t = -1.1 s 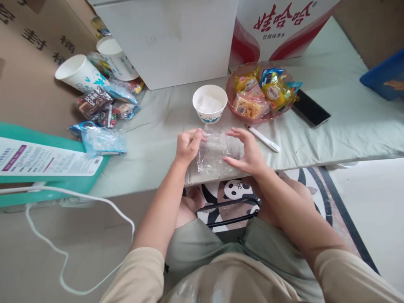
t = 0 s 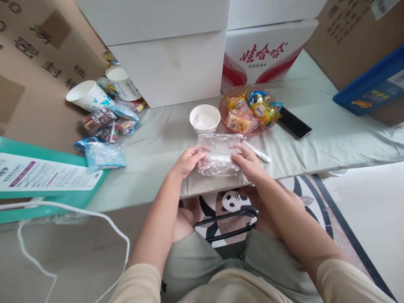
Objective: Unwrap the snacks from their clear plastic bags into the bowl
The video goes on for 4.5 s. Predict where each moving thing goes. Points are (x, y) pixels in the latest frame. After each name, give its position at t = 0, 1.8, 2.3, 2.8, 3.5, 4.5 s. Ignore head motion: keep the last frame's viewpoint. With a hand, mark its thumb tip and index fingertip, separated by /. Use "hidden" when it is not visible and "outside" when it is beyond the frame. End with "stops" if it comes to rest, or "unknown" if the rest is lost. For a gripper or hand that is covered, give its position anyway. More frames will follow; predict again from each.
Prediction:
clear plastic wrap: (103, 155) (103, 155) (102, 155) (207, 142) (216, 153) (207, 146)
light blue snack packet: (107, 156) (107, 156) (104, 155) (207, 139) (216, 152) (205, 145)
white utility knife: (258, 152) (258, 152) (258, 152) (258, 152) (258, 152) (229, 152)
left hand: (208, 155)/(209, 152) (157, 144)/(157, 146) (163, 137)/(163, 148) (194, 151)/(188, 138) (216, 161)/(210, 144) (212, 156)/(203, 147)
right hand: (228, 156)/(228, 150) (165, 110)/(169, 111) (106, 162)/(95, 147) (204, 158)/(210, 135) (219, 162)/(221, 147) (227, 154)/(222, 155)

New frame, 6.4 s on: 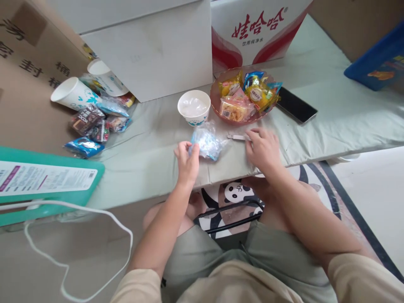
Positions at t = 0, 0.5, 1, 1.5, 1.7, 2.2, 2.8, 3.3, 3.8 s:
clear plastic wrap: hidden (199, 145) (194, 149) (202, 155) (200, 151) (202, 154) (199, 161) (202, 159) (202, 155)
light blue snack packet: hidden (206, 147) (205, 149) (207, 151) (205, 149) (208, 147) (213, 145) (255, 102) hidden
right hand: (247, 142)/(241, 135) (228, 152)/(223, 155) (226, 149)/(221, 146) (218, 169)/(216, 174) (209, 161)/(204, 153) (208, 166)/(202, 157) (218, 154)/(210, 136) (247, 116)/(250, 95) unknown

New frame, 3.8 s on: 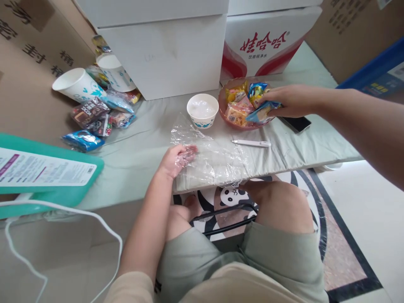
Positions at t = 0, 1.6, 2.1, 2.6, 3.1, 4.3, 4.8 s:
clear plastic wrap: (208, 156) (217, 159) (201, 157) (224, 160) (212, 155) (220, 156) (188, 151)
left hand: (186, 150)/(193, 147) (185, 154)/(184, 153) (170, 151)/(163, 152) (203, 175)/(208, 163) (178, 144)/(174, 146) (187, 147)/(184, 135) (176, 152)/(164, 141)

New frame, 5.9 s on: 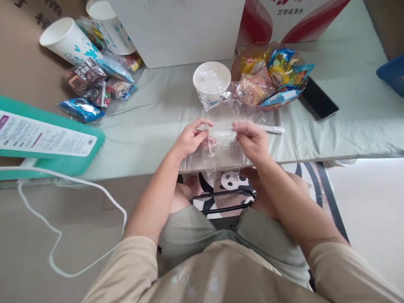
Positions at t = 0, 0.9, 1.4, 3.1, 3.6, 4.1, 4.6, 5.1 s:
clear plastic wrap: (224, 130) (220, 143) (218, 140) hidden hidden hidden hidden hidden
white utility knife: (269, 129) (269, 129) (269, 129) (269, 129) (269, 129) (269, 129) (269, 129) (258, 126)
brown snack packet: (85, 76) (85, 76) (85, 76) (85, 76) (85, 76) (72, 87) (213, 124) (216, 121)
clear plastic wrap: (85, 76) (85, 76) (85, 76) (85, 76) (85, 76) (72, 87) (209, 121) (215, 119)
left hand: (212, 132)/(214, 128) (212, 139)/(212, 127) (202, 132)/(203, 128) (195, 113)/(196, 120) (177, 103)/(178, 114) (177, 108)/(173, 117) (192, 110)/(197, 104) (218, 126)/(218, 115)
right hand: (235, 133)/(231, 134) (227, 133)/(232, 131) (235, 129)/(233, 130) unknown

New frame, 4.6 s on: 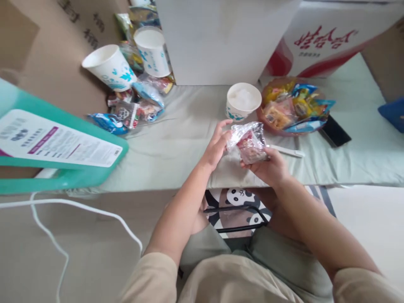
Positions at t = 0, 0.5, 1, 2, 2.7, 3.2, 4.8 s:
white utility knife: (285, 151) (278, 148) (266, 150) (274, 149) (288, 153) stops
brown snack packet: (250, 145) (246, 141) (238, 137) (230, 141) (239, 148) (239, 148) (263, 141)
clear plastic wrap: (246, 141) (246, 139) (240, 136) (231, 137) (240, 142) (240, 144) (233, 143)
small red snack packet: (246, 139) (247, 136) (237, 135) (229, 140) (243, 145) (243, 143) (264, 136)
left hand: (233, 130)/(233, 124) (250, 145)/(249, 135) (241, 144)/(236, 128) (230, 140)/(222, 131) (208, 143)/(209, 129) (219, 143)/(220, 137) (211, 138)/(206, 140)
right hand: (260, 146)/(247, 149) (281, 152)/(275, 145) (274, 150)/(267, 147) (280, 152)/(277, 149) (274, 149)/(273, 150) (262, 146)/(262, 125) (266, 143)/(263, 128)

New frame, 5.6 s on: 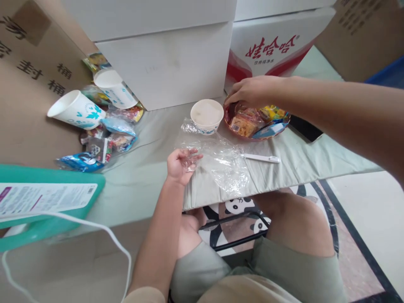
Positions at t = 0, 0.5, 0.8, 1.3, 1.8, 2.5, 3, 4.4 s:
brown snack packet: (233, 124) (233, 109) (239, 102) (254, 86) (264, 95) (278, 107) stops
clear plastic wrap: (216, 157) (211, 157) (207, 158) (208, 158) (215, 159) (206, 163) (204, 167) (212, 170)
small red snack packet: (229, 126) (229, 114) stops
left hand: (186, 155)/(184, 156) (185, 154)/(182, 156) (181, 157)/(178, 160) (182, 154)/(178, 157) (185, 155)/(180, 159) (185, 156)/(181, 160) (166, 174)/(159, 163) (171, 166)/(168, 158)

